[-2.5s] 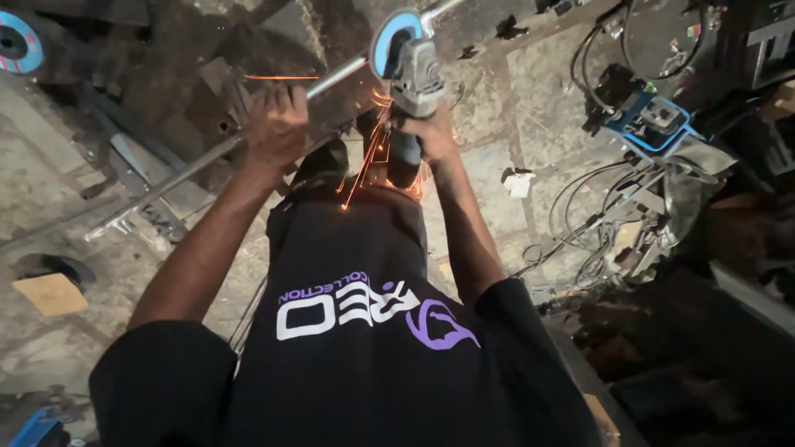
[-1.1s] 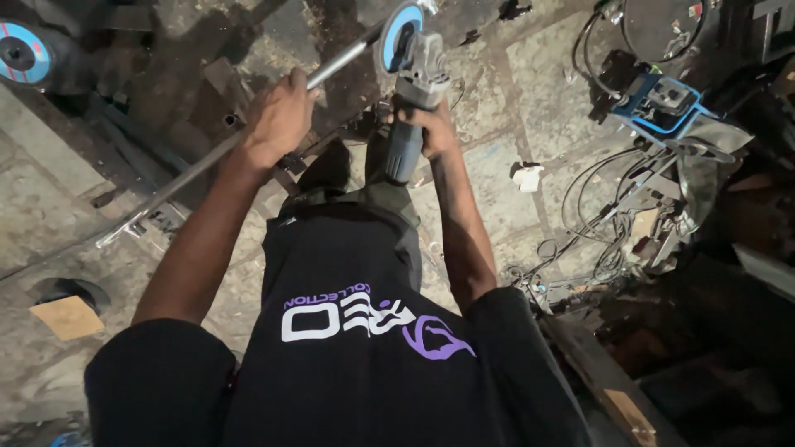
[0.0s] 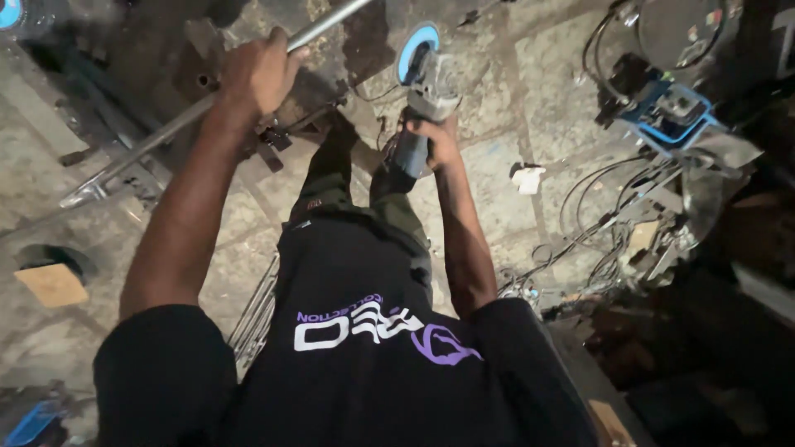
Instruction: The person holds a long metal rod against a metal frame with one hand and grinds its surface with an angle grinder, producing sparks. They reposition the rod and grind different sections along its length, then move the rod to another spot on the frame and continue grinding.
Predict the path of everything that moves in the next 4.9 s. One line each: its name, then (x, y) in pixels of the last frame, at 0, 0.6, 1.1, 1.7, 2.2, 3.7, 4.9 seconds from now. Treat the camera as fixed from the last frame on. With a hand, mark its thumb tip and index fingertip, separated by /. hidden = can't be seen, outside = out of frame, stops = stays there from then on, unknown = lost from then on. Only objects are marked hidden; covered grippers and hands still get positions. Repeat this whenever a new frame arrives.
angle grinder with blue disc: (427, 97) (442, 106) (459, 98) (462, 97) (461, 101) (506, 144) (462, 90)
long metal rod with fittings: (304, 37) (346, 45) (371, 76) (383, 74) (386, 75) (361, 70) (355, 59)
left hand: (301, 57)/(280, 43) (337, 61)/(307, 81) (362, 79)/(345, 90) (374, 83)/(352, 86) (373, 86)/(350, 85) (351, 70)/(336, 100) (337, 68)/(320, 67)
right hand: (412, 126)/(414, 100) (427, 135)/(427, 113) (446, 122)/(445, 100) (447, 120)/(445, 104) (446, 125)/(445, 100) (482, 160)/(487, 144) (450, 119)/(450, 100)

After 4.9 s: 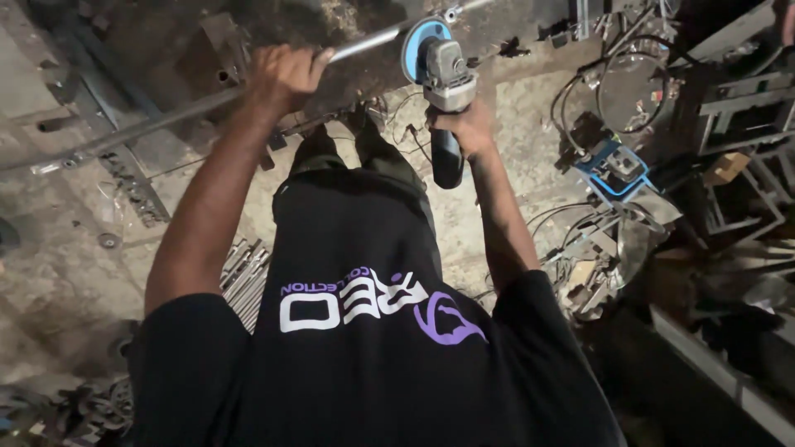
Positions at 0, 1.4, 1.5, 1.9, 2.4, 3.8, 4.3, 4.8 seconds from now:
angle grinder with blue disc: (447, 97) (447, 94) (447, 94) (444, 92) (440, 90) (435, 81) (441, 78) (450, 70)
long metal rod with fittings: (345, 51) (347, 53) (348, 54) (346, 54) (343, 54) (306, 40) stops
left hand: (327, 56)/(309, 53) (330, 57)/(304, 80) (332, 58)/(307, 75) (331, 56)/(309, 70) (328, 58)/(308, 69) (285, 30)/(274, 51) (284, 34)/(283, 57) (285, 43)/(283, 62)
right hand: (433, 123)/(434, 105) (437, 120)/(434, 106) (438, 122)/(434, 102) (434, 117)/(435, 76) (427, 117)/(426, 101) (422, 107)/(424, 90) (424, 99)/(428, 89) (431, 89)/(436, 80)

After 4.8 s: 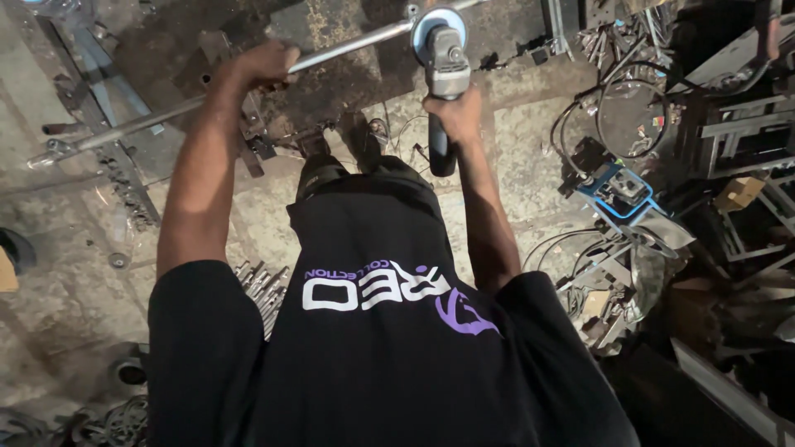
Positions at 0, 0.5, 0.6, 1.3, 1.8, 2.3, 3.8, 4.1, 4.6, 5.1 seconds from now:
angle grinder with blue disc: (446, 84) (449, 86) (447, 87) (466, 76) (461, 92) (442, 107) (502, 188) (507, 179) (504, 167) (462, 131)
left hand: (296, 60)/(294, 77) (299, 52)/(295, 73) (302, 53)/(292, 63) (305, 45)/(294, 68) (303, 40)/(293, 64) (299, 38)/(287, 59) (298, 65)/(281, 43) (302, 61)/(287, 62) (311, 68)/(298, 50) (318, 76)/(300, 59)
right hand: (428, 102)/(434, 94) (428, 97)/(432, 93) (425, 98)/(431, 95) (446, 90)/(450, 81) (442, 106)/(448, 92) (424, 123)/(429, 103) (482, 190)/(490, 183) (488, 182)/(497, 173) (491, 176)/(492, 164) (459, 148)/(448, 132)

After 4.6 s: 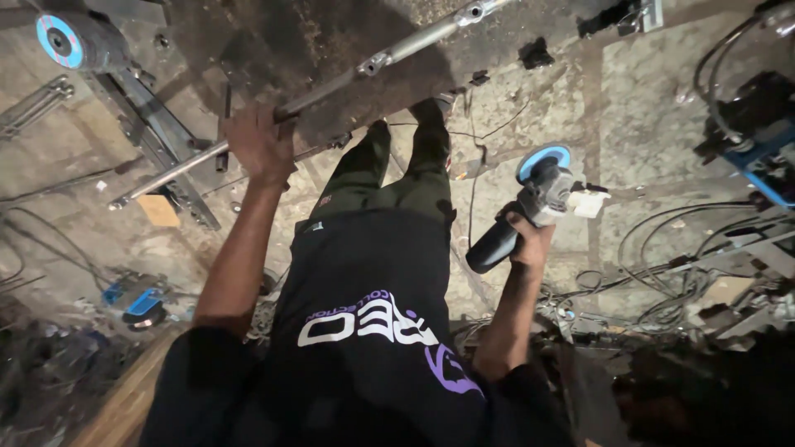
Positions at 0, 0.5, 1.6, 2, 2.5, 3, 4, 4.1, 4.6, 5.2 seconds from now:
angle grinder with blue disc: (533, 206) (462, 183) (406, 182) (397, 172) (469, 203) (465, 199) (421, 135) (432, 143) (479, 188) (456, 227)
long metal rod with fittings: (308, 98) (302, 113) (294, 116) (292, 114) (282, 106) (289, 104) (301, 98) (295, 99) (267, 113) (312, 83)
left hand: (296, 117)/(277, 102) (300, 128)/(282, 110) (300, 122)/(277, 118) (298, 120)/(274, 116) (285, 113)/(267, 102) (290, 107)/(270, 101) (318, 101)/(282, 73) (313, 103)/(272, 73) (279, 196)/(272, 178) (285, 112)/(260, 92)
right hand: (512, 219)/(520, 199) (456, 206)/(450, 180) (402, 191)/(393, 182) (392, 185)/(381, 181) (447, 217)/(460, 189) (441, 215)/(452, 187) (400, 153)/(406, 127) (414, 160)/(424, 138) (458, 187)/(465, 176) (434, 222)/(441, 212)

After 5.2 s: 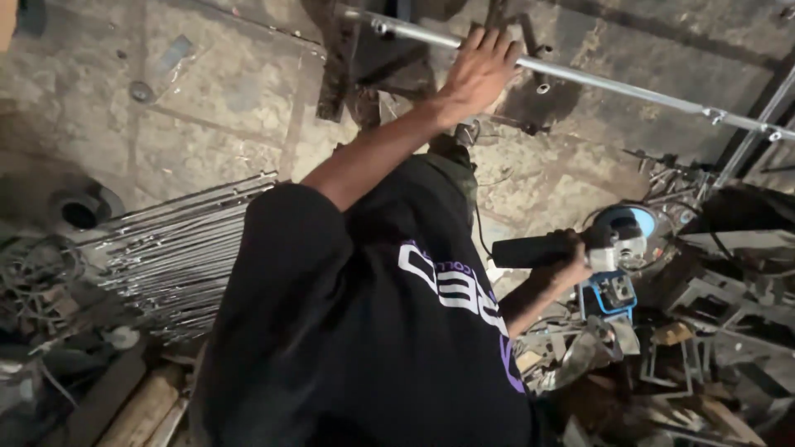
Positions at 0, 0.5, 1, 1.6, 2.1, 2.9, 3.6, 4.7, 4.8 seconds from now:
angle grinder with blue disc: (590, 250) (574, 257) (580, 242) (659, 193) (445, 29) (324, 20) (366, 5) (354, 24) (364, 26)
long metal rod with fittings: (584, 78) (569, 76) (566, 75) (496, 76) (433, 141) (408, 141) (413, 135) (407, 142) (407, 143)
left hand: (517, 74)/(512, 42) (521, 70)/(501, 59) (515, 76)/(499, 52) (439, 81)/(431, 90) (390, 91)/(395, 99) (383, 97)/(383, 97) (390, 86)/(384, 91) (387, 102)/(385, 96) (387, 102)/(386, 97)
right hand: (573, 237)/(577, 232) (560, 249)/(558, 241) (571, 237)/(581, 226) (651, 200)/(635, 186) (432, 38)/(429, 33) (317, 50)/(308, 27) (351, 37)/(362, 16) (349, 53)/(360, 30) (356, 57)/(367, 30)

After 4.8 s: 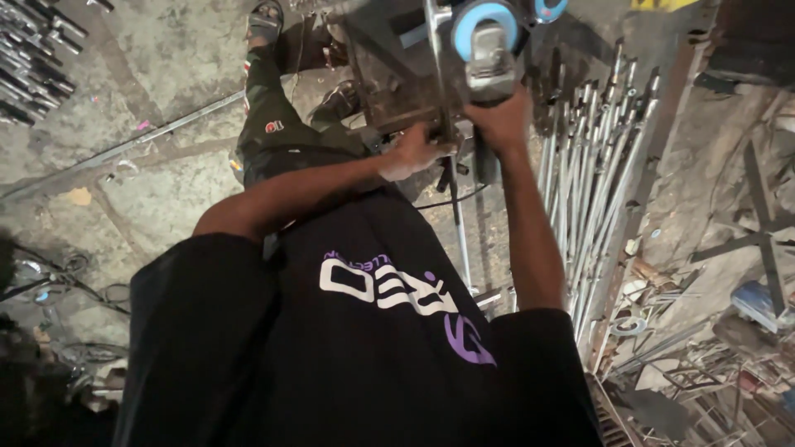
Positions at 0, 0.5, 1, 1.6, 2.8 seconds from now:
angle grinder with blue disc: (489, 77) (450, 75) (469, 68) (465, 46) (527, 433)
long metal rod with fittings: (455, 199) (446, 198) (440, 187) (427, 170) (583, 72)
left hand: (454, 147)/(453, 139) (437, 150)/(441, 141) (431, 142)/(437, 130) (414, 125)/(421, 109) (559, 148)/(551, 158)
right hand: (464, 102)/(487, 81) (428, 96)/(458, 65) (444, 91)/(472, 60) (439, 74)/(466, 37) (518, 399)/(537, 413)

